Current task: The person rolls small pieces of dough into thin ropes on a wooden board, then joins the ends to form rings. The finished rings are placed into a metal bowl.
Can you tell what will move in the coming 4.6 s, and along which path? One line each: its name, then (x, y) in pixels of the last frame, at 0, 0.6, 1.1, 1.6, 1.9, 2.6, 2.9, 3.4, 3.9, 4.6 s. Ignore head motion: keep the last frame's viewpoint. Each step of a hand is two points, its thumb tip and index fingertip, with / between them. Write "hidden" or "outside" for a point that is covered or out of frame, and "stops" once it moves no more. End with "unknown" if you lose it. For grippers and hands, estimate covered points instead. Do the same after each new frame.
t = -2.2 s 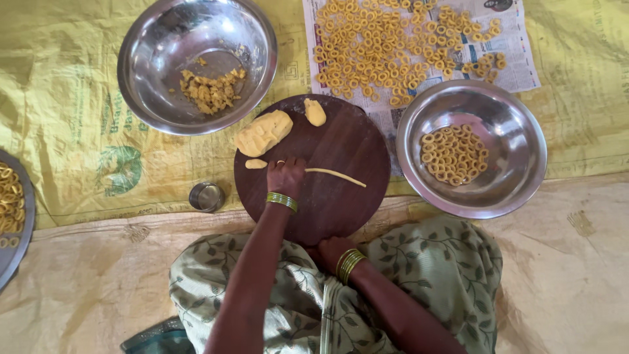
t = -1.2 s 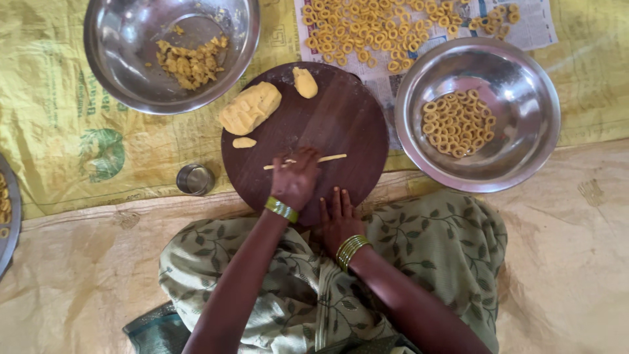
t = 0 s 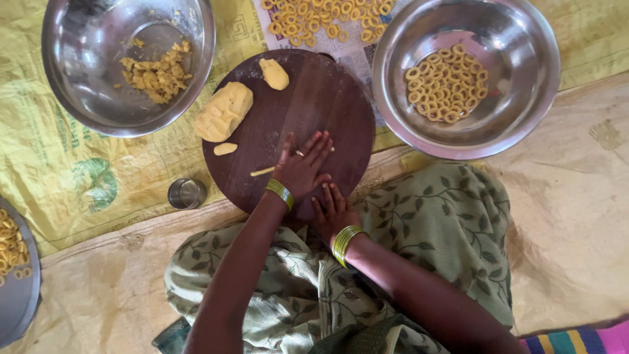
thin yellow dough rope: (293, 162) (294, 166) (292, 163) (289, 152) (287, 153) (286, 149) (293, 161) (291, 163) (289, 147) (289, 144)
left hand: (330, 175)/(328, 140) (330, 185)/(329, 151) (330, 181)/(327, 148) (314, 141)/(303, 107) (329, 165)/(325, 131) (314, 156)/(303, 122) (326, 186)/(319, 152) (324, 194)/(320, 159) (324, 158)/(314, 125) (333, 150)/(320, 116)

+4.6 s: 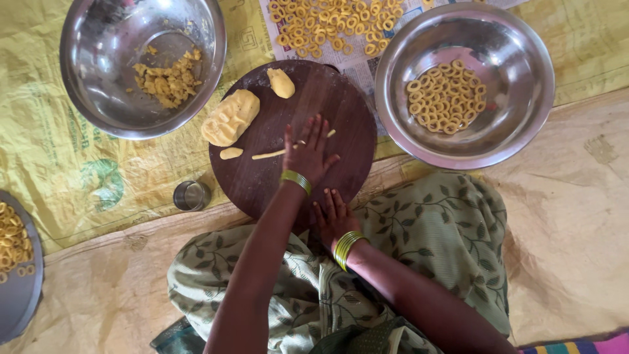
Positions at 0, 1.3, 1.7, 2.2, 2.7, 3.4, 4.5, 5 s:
thin yellow dough rope: (295, 148) (302, 175) (292, 148) (296, 166) (297, 171) (293, 156) (297, 168) (296, 172)
left hand: (338, 154)/(325, 121) (329, 208)/(322, 172) (312, 148)/(298, 120) (320, 189)/(309, 156) (319, 201)/(309, 167) (306, 167)/(292, 138) (313, 195)/(301, 163) (313, 206)/(300, 172)

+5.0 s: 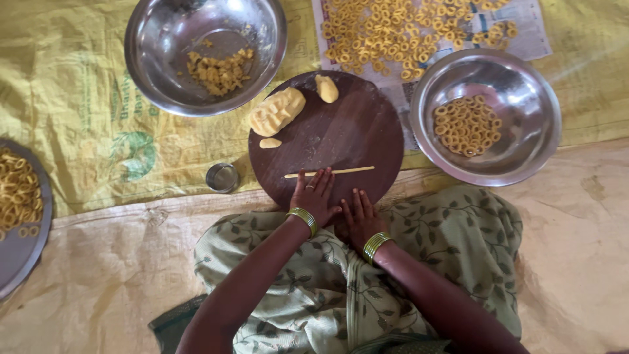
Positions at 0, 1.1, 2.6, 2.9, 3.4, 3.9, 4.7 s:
thin yellow dough rope: (329, 172) (324, 168) (322, 164) (318, 153) (318, 162) (325, 173) (331, 161)
left hand: (340, 206)/(332, 173) (335, 197)/(326, 166) (337, 191)/(336, 161) (338, 172)/(333, 141) (347, 187)/(348, 153) (346, 204)/(351, 173) (356, 187)/(357, 154)
right hand: (349, 225)/(345, 200) (342, 225)/(340, 199) (341, 228)/(338, 203) (338, 230)/(336, 204) (334, 234)/(336, 206) (335, 233)/(338, 207) (351, 231)/(343, 203)

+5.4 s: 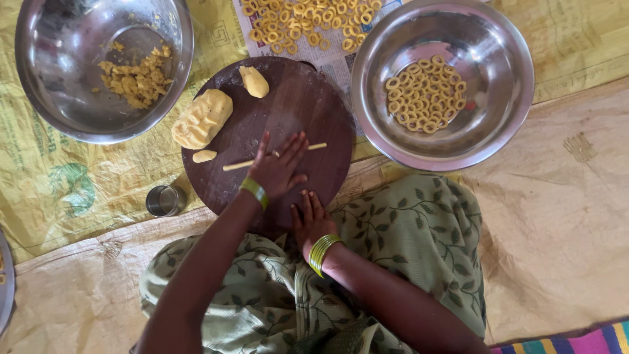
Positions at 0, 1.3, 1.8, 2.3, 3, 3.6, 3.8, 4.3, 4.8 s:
thin yellow dough rope: (275, 157) (272, 138) (266, 161) (264, 150) (265, 148) (265, 145) (265, 154) (264, 139) (273, 168)
left hand: (307, 176)/(305, 142) (260, 164)/(241, 133) (265, 205)/(245, 173) (274, 168)/(256, 139) (279, 163)/(262, 134) (282, 160)/(263, 131) (287, 182)/(271, 149) (295, 155)/(278, 122) (266, 192)/(245, 160)
right hand: (307, 235)/(295, 204) (294, 230)/(294, 203) (300, 227)/(290, 201) (297, 228)/(287, 201) (299, 224)/(287, 199) stops

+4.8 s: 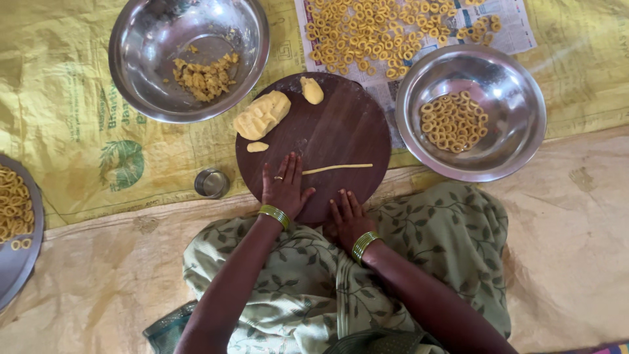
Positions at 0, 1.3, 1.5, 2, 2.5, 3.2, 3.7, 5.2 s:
thin yellow dough rope: (325, 168) (324, 169) (322, 163) (320, 171) (317, 155) (319, 165) (318, 165) (310, 164)
left hand: (315, 189)/(300, 158) (330, 203)/(315, 170) (328, 190)/(312, 159) (324, 204)/(309, 173) (311, 172)/(296, 143) (317, 194)/(301, 167) (315, 186)/(300, 158) (298, 182)/(274, 159)

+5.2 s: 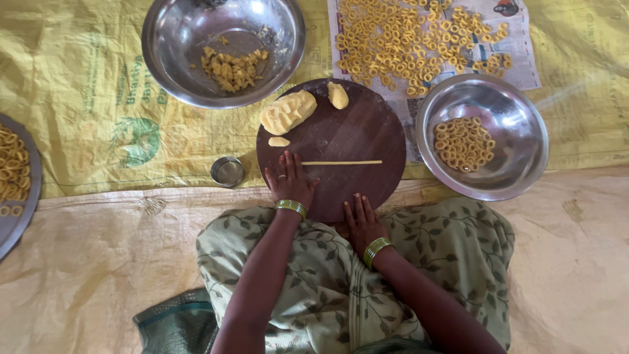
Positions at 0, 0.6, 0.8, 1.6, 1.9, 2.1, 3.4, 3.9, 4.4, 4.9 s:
thin yellow dough rope: (331, 163) (329, 163) (330, 169) (330, 178) (331, 177) (329, 173) (328, 167) (329, 165) (331, 164) (336, 173)
left hand: (316, 179)/(296, 153) (312, 180)/(292, 156) (312, 191)/(293, 168) (293, 197)/(280, 178) (282, 201)/(285, 178) (288, 189)/(289, 167) (283, 181)/(277, 157) (285, 176)/(288, 156) (289, 173)/(288, 152) (296, 189)/(297, 168)

